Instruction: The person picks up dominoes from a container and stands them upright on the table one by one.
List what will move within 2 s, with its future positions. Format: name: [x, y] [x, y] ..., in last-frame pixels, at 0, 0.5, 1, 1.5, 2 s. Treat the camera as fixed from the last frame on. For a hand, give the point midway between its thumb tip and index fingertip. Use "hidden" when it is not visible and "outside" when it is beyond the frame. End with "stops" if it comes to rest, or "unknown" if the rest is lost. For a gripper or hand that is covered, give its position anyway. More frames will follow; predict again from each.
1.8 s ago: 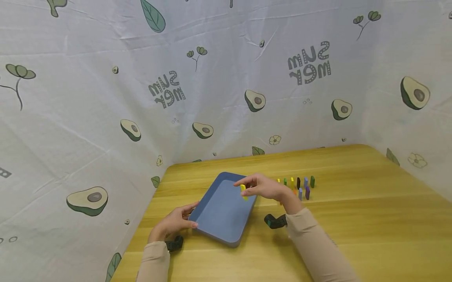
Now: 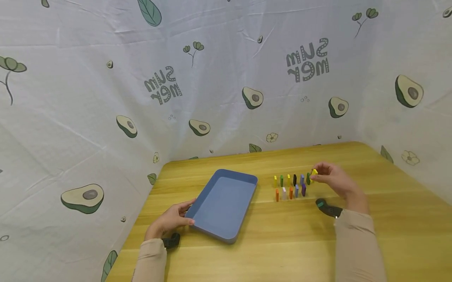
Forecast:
yellow domino: [314, 175] [312, 183] [312, 187] stops
right hand: [321, 176] [319, 184] [319, 187] stops

